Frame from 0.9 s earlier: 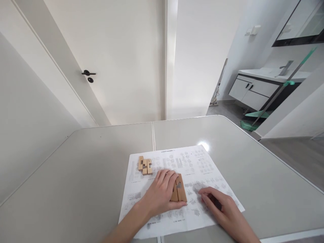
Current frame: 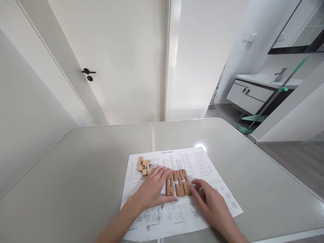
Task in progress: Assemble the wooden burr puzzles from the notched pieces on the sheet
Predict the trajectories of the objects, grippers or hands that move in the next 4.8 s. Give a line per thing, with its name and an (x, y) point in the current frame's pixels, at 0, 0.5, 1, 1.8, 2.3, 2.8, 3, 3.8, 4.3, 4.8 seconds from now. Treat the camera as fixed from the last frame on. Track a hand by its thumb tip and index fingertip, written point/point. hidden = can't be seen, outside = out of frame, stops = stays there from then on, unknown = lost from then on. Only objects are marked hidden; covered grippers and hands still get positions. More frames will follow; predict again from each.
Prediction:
brown flat wooden piece with closed slot: (170, 183) (169, 172) (166, 171) (182, 196) (179, 195) (176, 198) (177, 198) (175, 196) (176, 198) (165, 176)
brown flat notched wooden piece: (186, 182) (188, 177) (179, 184) (177, 192) (176, 190) (174, 190) (174, 190) (173, 189) (171, 191) (162, 174)
left hand: (179, 203)/(176, 173) (165, 174)/(170, 166) (157, 172)/(168, 163) (178, 219)/(185, 180) (172, 216)/(185, 182) (170, 219)/(183, 184) (170, 221)/(183, 187) (165, 211)/(183, 184) (172, 188)/(179, 194) (160, 167)/(165, 172)
right hand: (192, 188)/(192, 187) (191, 184)/(197, 194) (186, 185)/(195, 202) (185, 195)/(185, 207) (182, 197)/(176, 205) (181, 201)/(174, 205) (181, 203)/(177, 211) (181, 201)/(177, 209) (181, 199)/(181, 213) (183, 191)/(183, 180)

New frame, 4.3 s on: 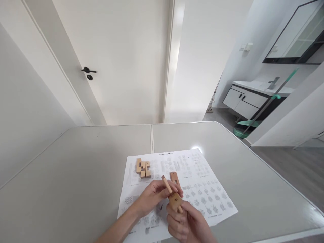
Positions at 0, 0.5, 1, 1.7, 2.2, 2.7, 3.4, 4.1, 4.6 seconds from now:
brown flat wooden piece with closed slot: (175, 199) (164, 177) (168, 179) (166, 178) (166, 181) (166, 183) (171, 182) stops
brown flat notched wooden piece: (175, 181) (175, 181) (179, 184) (173, 170) (174, 178) (170, 181) (163, 189) stops
brown flat notched wooden piece: (171, 192) (162, 176) (166, 177) (164, 178) (165, 179) (165, 180) (167, 180) (170, 184) (170, 184)
left hand: (172, 189)/(178, 195) (159, 168)/(164, 174) (162, 170)/(167, 168) (161, 170)/(167, 169) (163, 171)/(169, 169) (162, 171)/(168, 169) (175, 195)/(166, 164) (175, 190)/(170, 170) (175, 191)/(169, 168)
right hand: (180, 200)/(179, 214) (181, 192)/(181, 182) (177, 184)/(181, 189) (182, 169)/(177, 172) (180, 172)/(173, 176) (179, 174)/(172, 176) (174, 179)/(171, 179) (176, 178)/(172, 179) (176, 177)/(173, 179)

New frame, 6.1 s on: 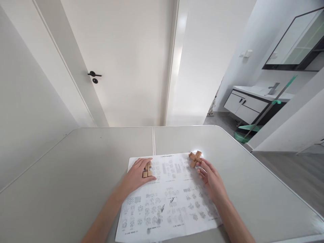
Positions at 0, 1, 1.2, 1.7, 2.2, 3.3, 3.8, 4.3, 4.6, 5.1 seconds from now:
pale notched wooden block: hidden (140, 172) (141, 172) (142, 171) (142, 171) (156, 182) (158, 174) (160, 171) stops
pale notched wooden block: (145, 171) (146, 171) (146, 170) (147, 169) (147, 169) (162, 183) stops
pale notched wooden block: (149, 169) (150, 170) (150, 170) (151, 169) (151, 169) (166, 182) (174, 167) (176, 162) (175, 162) (174, 164)
left hand: (155, 178)/(153, 161) (151, 180)/(149, 165) (151, 178)/(149, 166) (151, 176)/(149, 165) (151, 176)/(149, 166) (163, 200)/(162, 171) (162, 186)/(160, 167) (162, 180)/(159, 162) stops
right hand: (202, 162)/(201, 160) (179, 178)/(175, 174) (175, 175)/(172, 175) (182, 162)/(180, 165) (183, 160)/(183, 162) (168, 197)/(164, 172) (174, 175)/(173, 161) (177, 171)/(176, 154) (177, 168)/(174, 154) (178, 166)/(173, 167)

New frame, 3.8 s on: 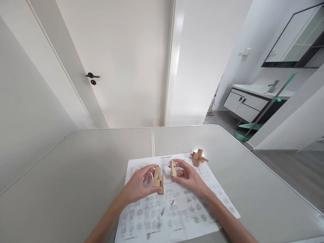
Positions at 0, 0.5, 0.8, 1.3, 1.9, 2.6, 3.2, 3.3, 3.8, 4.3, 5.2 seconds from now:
pale notched wooden block: (157, 177) (159, 173) (160, 173) (159, 173) (164, 177) (165, 180) (163, 181) (163, 181) (152, 173) (152, 172) (153, 169)
pale notched wooden block: (173, 169) (176, 164) (174, 164) (174, 166) (164, 178) (165, 178) (165, 178) (166, 178) (170, 170) (170, 169) (164, 182)
left hand: (161, 189)/(159, 169) (161, 182)/(158, 164) (163, 182)/(159, 165) (163, 182)/(159, 164) (166, 188)/(164, 168) (167, 192)/(166, 172) (168, 193)/(165, 172) (167, 192)/(165, 172) (156, 178)/(153, 168) (163, 198)/(164, 178) (164, 192)/(163, 174)
right hand: (174, 178)/(172, 163) (177, 173)/(176, 155) (176, 170)/(174, 156) (177, 168)/(172, 169) (169, 180)/(167, 177) (170, 180)/(169, 178) (171, 181)/(170, 179) (171, 180)/(170, 179) (175, 171)/(174, 172) (176, 170)/(174, 170) (169, 184)/(168, 181)

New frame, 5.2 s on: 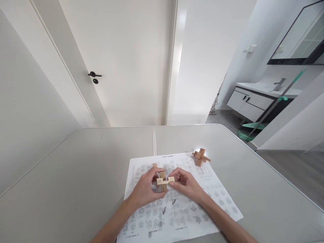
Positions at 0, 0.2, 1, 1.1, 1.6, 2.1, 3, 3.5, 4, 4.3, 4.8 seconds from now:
pale notched wooden block: (154, 166) (154, 166) (154, 166) (154, 166) (154, 166) (154, 166) (154, 166) (156, 174) (161, 167) (165, 160) (162, 166)
pale notched wooden block: (163, 182) (163, 182) (166, 184) (165, 184) (165, 184) (165, 183) (145, 161) (148, 163) (150, 164) (152, 165) (155, 168)
pale notched wooden block: (166, 181) (164, 181) (164, 180) (165, 180) (165, 179) (165, 178) (145, 160) (147, 160) (149, 161) (151, 162) (153, 165)
left hand: (166, 190)/(165, 173) (167, 191)/(165, 173) (171, 196)/(169, 176) (170, 196)/(169, 176) (171, 196)/(168, 176) (172, 195)/(168, 175) (154, 165)/(147, 156) (155, 166)/(148, 156) (157, 168)/(150, 157) (160, 171)/(153, 159) (161, 175)/(155, 161)
right hand: (170, 183)/(170, 180) (169, 185)/(169, 180) (170, 181)/(169, 179) (170, 180)/(170, 179) (170, 180)/(170, 178) (171, 180)/(170, 177) (170, 177)/(170, 175) (153, 180)/(154, 165) (161, 169)/(160, 166) (166, 164)/(165, 160) (165, 169)/(163, 165)

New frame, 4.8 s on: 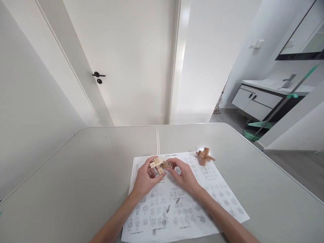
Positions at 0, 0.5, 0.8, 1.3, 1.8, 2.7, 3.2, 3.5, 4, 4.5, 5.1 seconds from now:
brown flat wooden piece with closed slot: (205, 156) (205, 156) (205, 156) (205, 156) (205, 156) (205, 156) (205, 156) (205, 156) (205, 156) (204, 152) (175, 162)
brown flat notched wooden piece: (204, 157) (204, 157) (204, 157) (204, 157) (204, 157) (204, 157) (204, 157) (204, 157) (204, 157) (203, 154) (174, 163)
brown flat notched wooden piece: (206, 157) (206, 157) (206, 157) (206, 157) (206, 157) (206, 157) (206, 157) (206, 157) (206, 157) (204, 152) (175, 163)
pale notched wooden block: (167, 165) (166, 168) (166, 168) (162, 173) (162, 172) (185, 152) (189, 151) stops
pale notched wooden block: (158, 166) (160, 169) (161, 171) (161, 173) (162, 171) (185, 151) (189, 150) stops
pale notched wooden block: (157, 163) (159, 166) (159, 167) (157, 171) (159, 172) (184, 151) (188, 150) stops
left hand: (165, 173)/(159, 159) (165, 177)/(162, 161) (165, 179)/(163, 162) (166, 180)/(165, 164) (168, 182)/(166, 163) (163, 171)/(162, 165) (163, 170)/(163, 169) (164, 170)/(164, 170) (160, 167)/(161, 171) (160, 166)/(161, 170) (166, 176)/(163, 161)
right hand: (168, 167)/(166, 164) (170, 172)/(164, 167) (169, 172)/(166, 166) (168, 175)/(162, 171) (168, 168)/(168, 173) (183, 152)/(185, 155) (187, 150)/(188, 154) (183, 152)/(181, 156) (193, 148)/(190, 158) (201, 146)/(194, 153) (170, 168)/(172, 176)

